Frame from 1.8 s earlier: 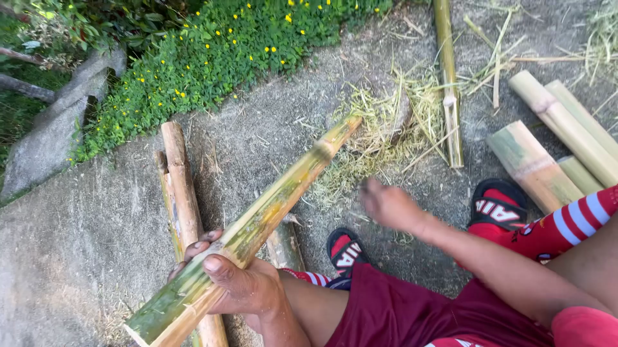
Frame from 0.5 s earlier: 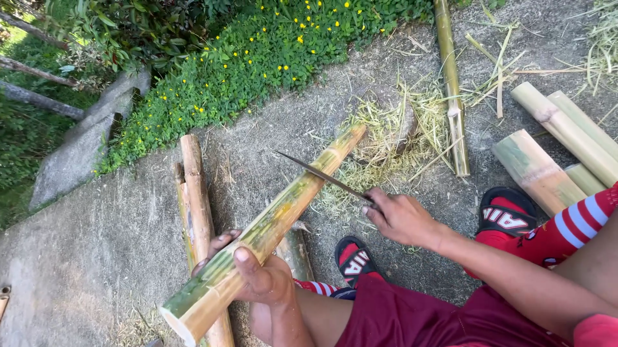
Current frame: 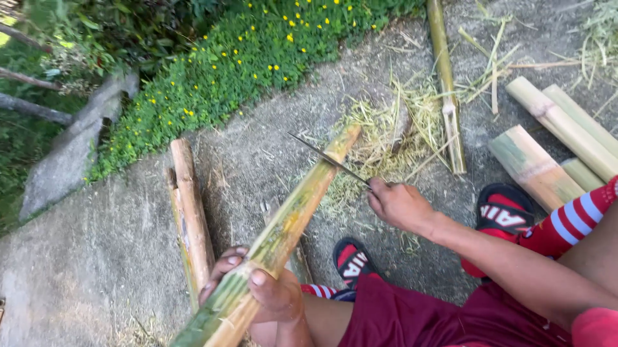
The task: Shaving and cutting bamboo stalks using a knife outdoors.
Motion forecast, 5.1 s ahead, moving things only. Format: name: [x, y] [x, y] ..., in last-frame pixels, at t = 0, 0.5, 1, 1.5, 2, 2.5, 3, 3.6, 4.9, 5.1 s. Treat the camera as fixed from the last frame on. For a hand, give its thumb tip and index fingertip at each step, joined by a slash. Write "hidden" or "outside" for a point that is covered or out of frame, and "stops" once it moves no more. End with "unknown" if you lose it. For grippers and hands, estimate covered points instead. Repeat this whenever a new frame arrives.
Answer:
split bamboo piece: [275, 239] [274, 236] [273, 235] [268, 238] [269, 231] [269, 234] [270, 234] [264, 233] [261, 235] [257, 236]
knife: [335, 163] [320, 188] [306, 201] [343, 158] [311, 189] [330, 173] [348, 152] [321, 175] [324, 177] [363, 152]
left hand: [253, 273]/[208, 285] [238, 276]/[201, 291] [241, 273]/[195, 284] [238, 269]/[198, 279] [236, 271]/[198, 280] [243, 266]/[202, 273] [242, 269]/[200, 279] [232, 263]/[195, 272] [228, 257]/[187, 271] [225, 257]/[190, 269]
right hand: [374, 195]/[376, 190] [359, 207]/[365, 201] [355, 226]/[358, 215] [370, 184]/[377, 185] [358, 210]/[363, 203] [365, 207]/[367, 204] [379, 180]/[385, 183] [361, 206]/[365, 201] [358, 202]/[365, 199] [389, 174]/[393, 170]

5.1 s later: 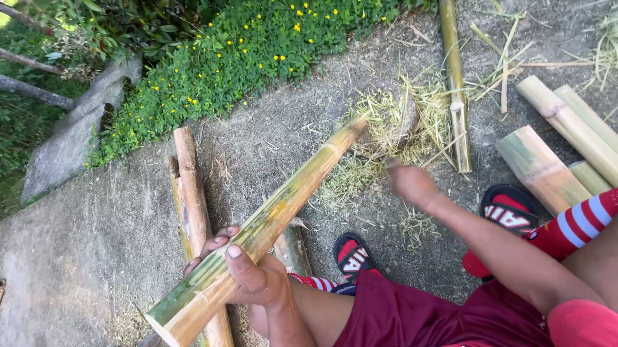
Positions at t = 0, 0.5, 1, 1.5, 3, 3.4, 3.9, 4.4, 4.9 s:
knife: [367, 150] [319, 178] [311, 186] [302, 195] [338, 154] [363, 147] [326, 171] [319, 167] [329, 171]
left hand: [231, 249]/[195, 260] [231, 247]/[191, 257] [232, 245]/[196, 255] [236, 248]/[198, 256] [223, 246]/[187, 259] [204, 262]/[174, 253] [229, 253]/[188, 255] [226, 263]/[195, 260] [229, 263]/[197, 263]
right hand: [392, 173]/[397, 170] [357, 205]/[361, 200] [356, 208]/[359, 198] [354, 219]/[355, 205] [367, 187]/[369, 183] [386, 175]/[392, 176] [367, 198]/[367, 200] [361, 197]/[365, 202] [367, 189]/[367, 199]

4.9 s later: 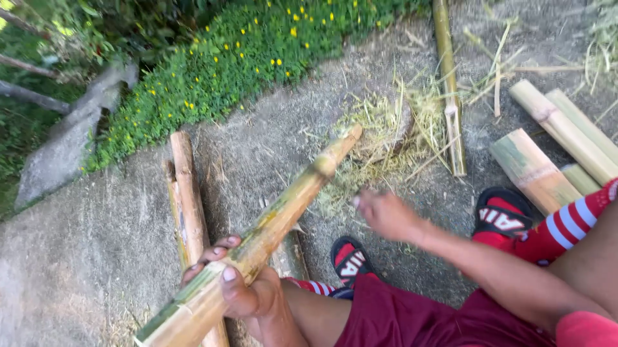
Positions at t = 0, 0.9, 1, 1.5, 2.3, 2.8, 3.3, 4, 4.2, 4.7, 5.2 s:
knife: [326, 175] [311, 188] [307, 189] [292, 205] [311, 191] [298, 196] [312, 192] [317, 176] [295, 199] [296, 198] [300, 198]
left hand: [226, 269]/[194, 269] [230, 266]/[192, 268] [226, 265]/[193, 264] [222, 265]/[185, 266] [233, 268]/[200, 269] [236, 273]/[200, 269] [231, 269]/[196, 268] [215, 258]/[184, 261] [226, 263]/[191, 264] [227, 264]/[189, 263] [220, 263]/[189, 265]
right hand: [364, 194]/[364, 203] [356, 201]/[362, 204] [352, 207]/[358, 204] [348, 213]/[354, 216] [356, 207]/[358, 213] [350, 218]/[355, 221] [353, 209]/[359, 212] [354, 201]/[359, 209] [344, 222]/[346, 217] [347, 216]/[352, 222] [349, 218]/[354, 215]

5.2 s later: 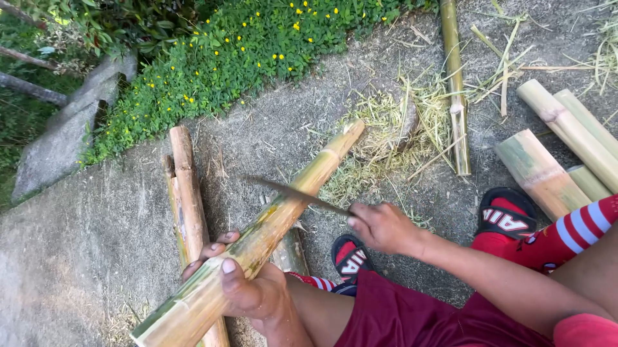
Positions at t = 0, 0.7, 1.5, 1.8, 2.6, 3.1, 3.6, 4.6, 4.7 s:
split bamboo piece: [258, 238] [258, 241] [254, 238] [255, 238] [258, 222] [255, 223] [257, 229] [263, 235] [264, 234]
knife: [303, 197] [355, 146] [343, 152] [312, 185] [326, 158] [357, 155] [319, 168] [345, 160] [344, 158]
left hand: [224, 262]/[192, 263] [231, 267]/[194, 267] [222, 261]/[191, 263] [220, 256]/[191, 260] [200, 275]/[178, 248] [211, 249]/[172, 256] [224, 251]/[181, 255] [242, 263]/[198, 258] [239, 257]/[197, 257]
right hand: [352, 217]/[357, 214] [380, 174]/[381, 182] [367, 182]/[372, 189] [358, 201]/[364, 205] [362, 198]/[357, 172] [376, 185]/[374, 170] [359, 208]/[355, 187] [369, 194]/[370, 179] [370, 195]/[372, 182]

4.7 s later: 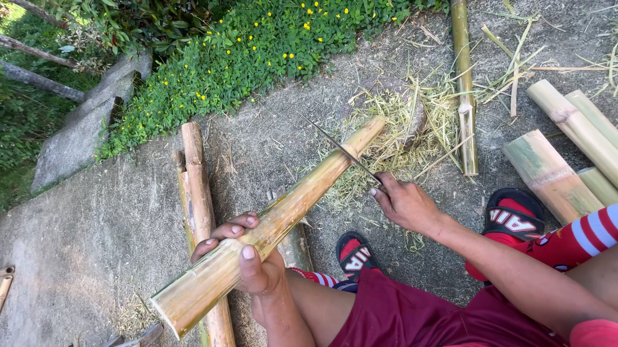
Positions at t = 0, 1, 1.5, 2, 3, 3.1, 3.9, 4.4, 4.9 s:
knife: [351, 156] [342, 154] [346, 155] [319, 182] [329, 178] [363, 147] [310, 185] [318, 180] [333, 176]
left hand: [248, 245]/[208, 244] [247, 240]/[206, 245] [242, 234]/[204, 235] [243, 244]/[203, 247] [253, 250]/[211, 247] [252, 247]/[212, 245] [233, 247]/[192, 251] [235, 243]/[196, 247] [248, 250]/[208, 251]
right hand: [376, 193]/[378, 181] [373, 186]/[379, 188] [372, 191]/[379, 184] [366, 201]/[368, 192] [367, 200]/[371, 186] [382, 180]/[387, 177] [360, 214]/[363, 201] [359, 207]/[365, 203] [368, 203]/[372, 198]

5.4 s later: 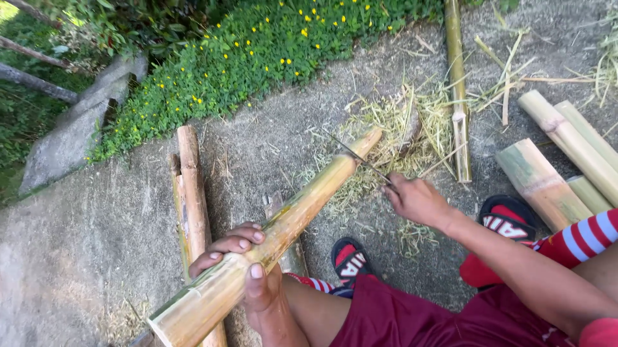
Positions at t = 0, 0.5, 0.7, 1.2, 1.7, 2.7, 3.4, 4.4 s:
split bamboo piece: [270, 239] [273, 238] [272, 238] [270, 235] [267, 233] [266, 232] [256, 234] [260, 238]
knife: [360, 158] [345, 176] [350, 167] [366, 149] [379, 142] [330, 174] [393, 143] [344, 174]
left hand: [257, 264]/[214, 258] [262, 264]/[217, 258] [261, 265]/[216, 258] [255, 260]/[212, 252] [246, 256]/[205, 253] [238, 252]/[198, 254] [215, 256]/[182, 257] [220, 251]/[187, 257]
right hand: [386, 189]/[392, 185] [376, 206]/[379, 198] [380, 195]/[383, 194] [395, 178]/[400, 181] [403, 173]/[409, 175] [373, 198]/[380, 194] [414, 170]/[421, 171] [368, 210]/[372, 205]

